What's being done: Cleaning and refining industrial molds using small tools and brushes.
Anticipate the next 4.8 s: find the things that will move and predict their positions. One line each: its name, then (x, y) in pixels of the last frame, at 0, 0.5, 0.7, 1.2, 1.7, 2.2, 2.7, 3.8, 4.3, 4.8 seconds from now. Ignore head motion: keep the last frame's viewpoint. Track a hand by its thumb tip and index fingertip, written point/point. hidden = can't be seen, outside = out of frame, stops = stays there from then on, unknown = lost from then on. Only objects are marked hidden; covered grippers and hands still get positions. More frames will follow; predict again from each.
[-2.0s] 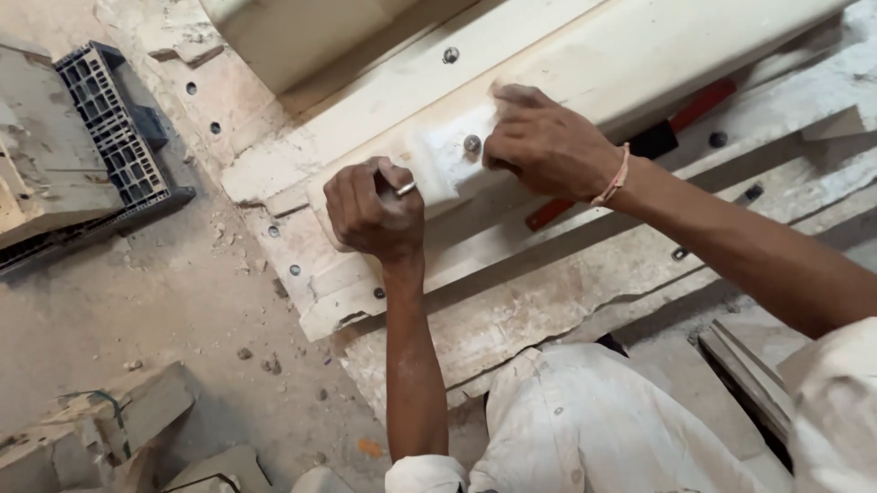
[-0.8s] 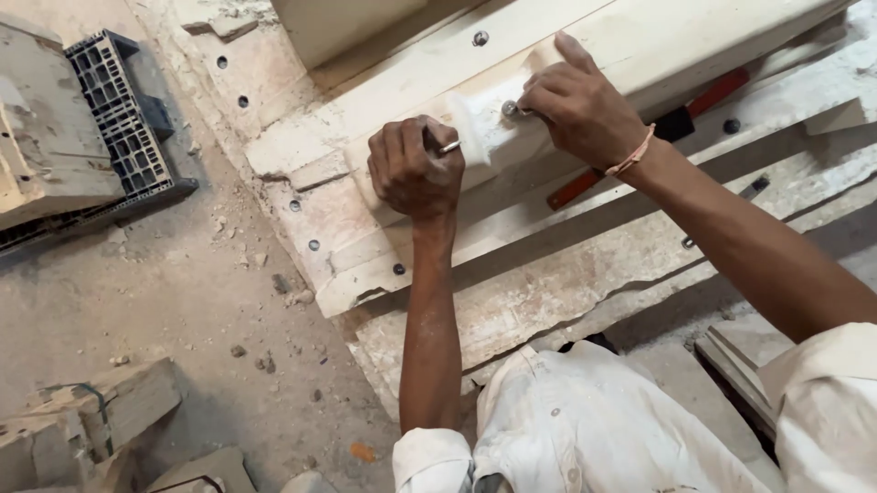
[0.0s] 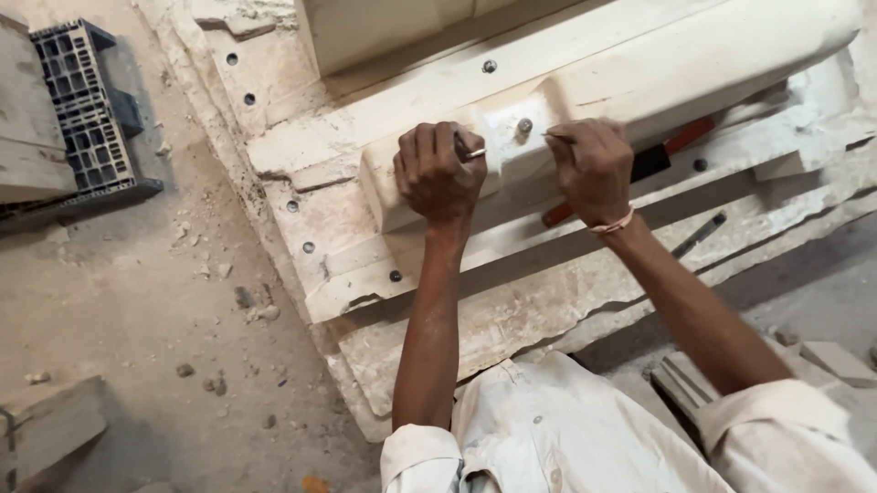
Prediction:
small dark scraper blade: (559, 137) (530, 142) (526, 142) (520, 142) (513, 134) (514, 139) (546, 127) (527, 107) (508, 110) (512, 116)
left hand: (456, 132)/(452, 135) (458, 134)/(453, 138) (456, 135)/(453, 138) (461, 135)/(456, 137) (468, 132)/(456, 139) (469, 128)/(457, 139) (465, 136)/(460, 137) (503, 128)/(512, 116) (507, 128)/(508, 120) (501, 123)/(508, 124)
right hand: (538, 143)/(548, 140) (525, 138)/(529, 140) (526, 131)/(528, 134) (520, 141)/(522, 141) (514, 141)/(517, 134) (503, 135)/(511, 126) (530, 121)/(534, 111) (555, 90)/(562, 79) (517, 114)/(525, 100) (610, 58)/(608, 52)

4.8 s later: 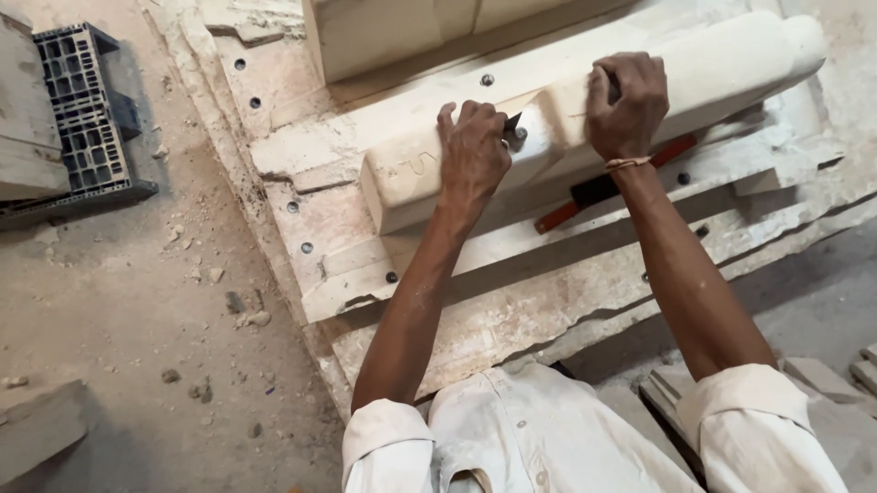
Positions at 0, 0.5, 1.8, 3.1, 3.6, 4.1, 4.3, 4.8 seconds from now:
small dark scraper blade: (511, 125) (514, 140) (505, 134) (507, 151) (509, 147) (510, 159) (541, 189) (534, 145)
left hand: (500, 131)/(507, 132) (514, 144)/(510, 145) (492, 156)/(501, 132) (498, 160)/(509, 148) (498, 157)/(512, 145) (516, 162)/(516, 151) (531, 197)/(528, 179) (506, 140)/(513, 123)
right hand: (602, 74)/(601, 69) (603, 72)/(603, 69) (607, 80)/(606, 76) (607, 79)/(607, 75) (604, 78)/(608, 73) (586, 118)/(583, 126) (527, 190)/(545, 163) (531, 145)/(535, 135)

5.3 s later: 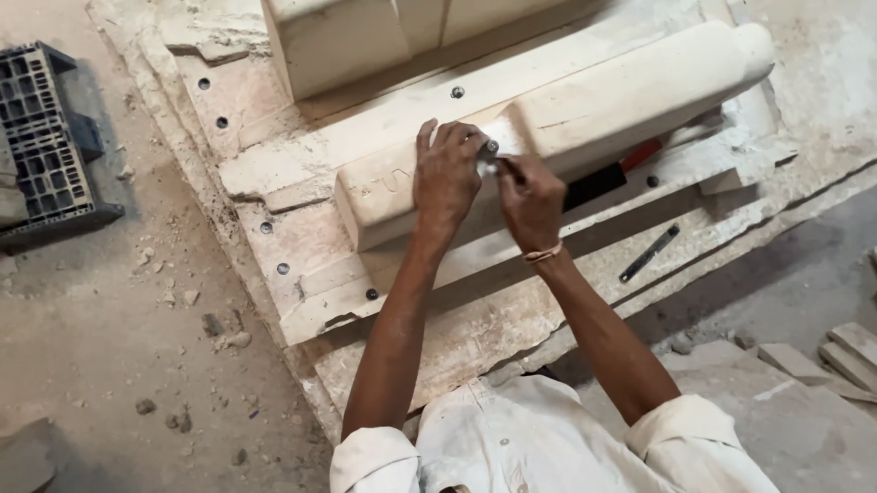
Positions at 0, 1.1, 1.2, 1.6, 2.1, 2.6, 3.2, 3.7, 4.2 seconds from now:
small dark scraper blade: (503, 164) (554, 213) (552, 219) (573, 229) (495, 93) (495, 87) (463, 110) (473, 120) (535, 149)
left hand: (482, 151)/(486, 145) (477, 203)/(481, 157) (466, 195)/(480, 147) (487, 196)/(468, 125) (406, 162)/(400, 146) (402, 169)/(401, 150) stops
right hand: (497, 171)/(498, 160) (548, 211)/(552, 208) (547, 217)/(550, 215) (564, 229)/(566, 227) (491, 102)/(502, 104) (491, 93)/(498, 103) (464, 116)/(469, 117) (486, 100)/(483, 108) (530, 150)/(531, 143)

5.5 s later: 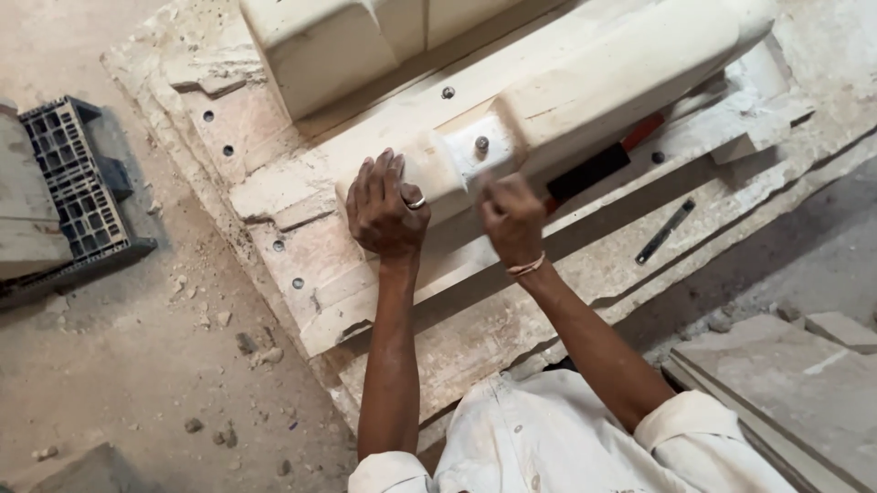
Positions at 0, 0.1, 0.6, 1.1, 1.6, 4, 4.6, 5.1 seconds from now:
small dark scraper blade: (485, 189) (482, 188) (469, 186) (548, 245) (675, 247) hidden hidden hidden
orange hacksaw blade with wide black blade: (591, 170) (591, 170) (591, 170) (591, 170) (609, 168) hidden outside outside
narrow dark steel blade: (665, 231) (665, 231) (665, 231) (665, 231) (676, 234) (121, 363) outside (35, 34)
left hand: (397, 182)/(399, 157) (397, 181)/(399, 156) (397, 180)/(399, 157) (400, 178)/(407, 159) (592, 223)/(577, 182) unknown
right hand: (502, 183)/(491, 172) (488, 191)/(483, 174) (489, 194)/(475, 177) (541, 245)/(538, 233) (663, 238)/(681, 243) (144, 365)/(152, 373) (20, 181)/(22, 192) (59, 39)/(54, 45)

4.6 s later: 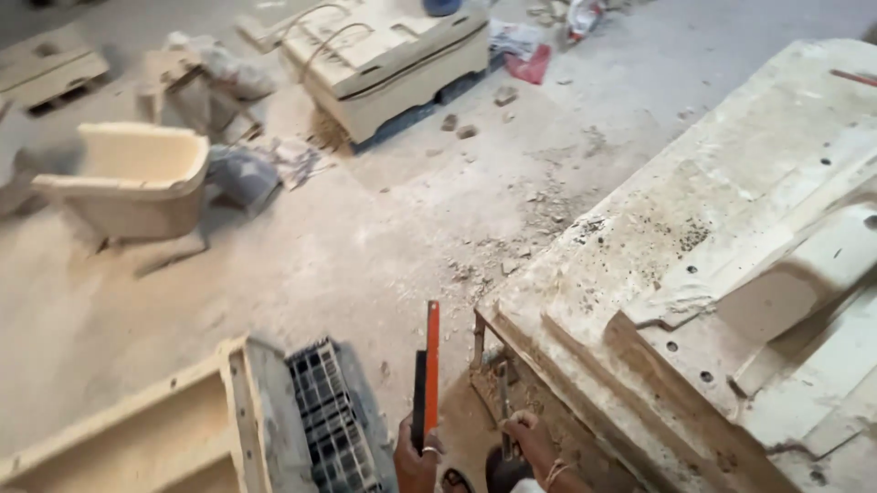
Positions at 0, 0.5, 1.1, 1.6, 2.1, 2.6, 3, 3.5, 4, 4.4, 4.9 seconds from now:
small dark scraper blade: hidden hidden hidden hidden hidden (621, 212) (645, 221) (643, 250) (613, 247) (651, 217) (653, 217)
orange hacksaw blade with wide black blade: (426, 382) (464, 229) (469, 144) (575, 111) (662, 118) (702, 164) (728, 179) (726, 211) (681, 218) (685, 212) (689, 207)
narrow dark steel blade: (503, 407) (488, 274) (496, 196) (547, 179) (620, 164) (694, 134) (721, 156) (711, 197) (674, 210) (743, 167) outside
left hand: (433, 435)/(433, 419) (445, 249)/(451, 247) (451, 148)/(454, 150) (557, 110)/(560, 112) (635, 112)/(635, 120) (684, 140)/(678, 149) (734, 139)/(724, 148) (752, 174)/(757, 185) (713, 186)/(714, 194) (719, 180)/(721, 189) (874, 188)/outside
right hand: (508, 418)/(515, 429) (494, 291)/(492, 296) (500, 227)/(501, 227) (550, 219)/(556, 226) (607, 208)/(616, 218) (664, 182)/(667, 192) (680, 208)/(679, 204) (670, 246)/(669, 238) (640, 244)/(639, 235) (684, 206)/(680, 215) (806, 208)/(843, 219)

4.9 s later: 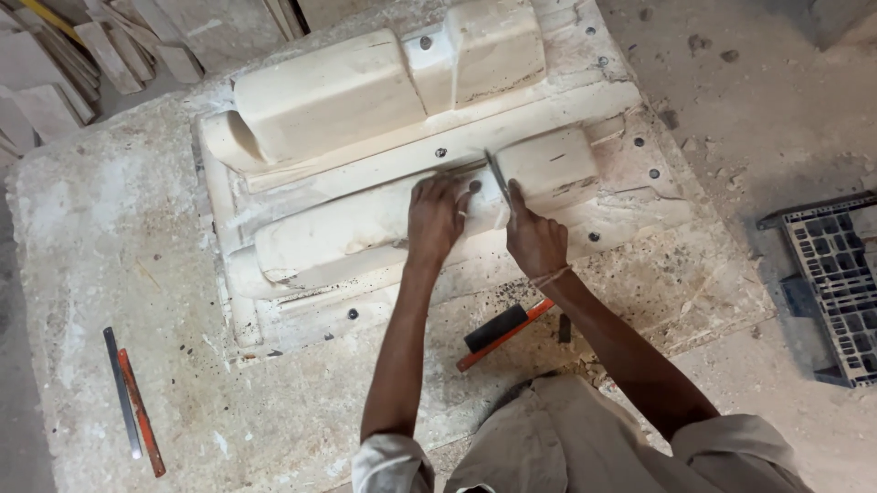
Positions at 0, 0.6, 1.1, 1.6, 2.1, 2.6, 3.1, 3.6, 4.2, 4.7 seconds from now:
narrow dark steel blade: (502, 188) (499, 193) (496, 219) (495, 224) (490, 233) (488, 232) (475, 225) (479, 224) (466, 233) (484, 222)
left hand: (470, 195)/(468, 182) (468, 198)/(465, 192) (460, 187)/(453, 187) (452, 173)/(448, 175) (454, 196)/(460, 182) (455, 200)/(468, 180) (451, 193)/(465, 180) stops
right hand: (512, 220)/(516, 180) (501, 222)/(504, 186) (503, 247)/(505, 214) (493, 244)/(502, 213) (488, 241)/(501, 206) (483, 223)/(498, 200) (474, 234)/(480, 199) (481, 236)/(481, 196) (471, 237)/(475, 207) (483, 238)/(482, 201)

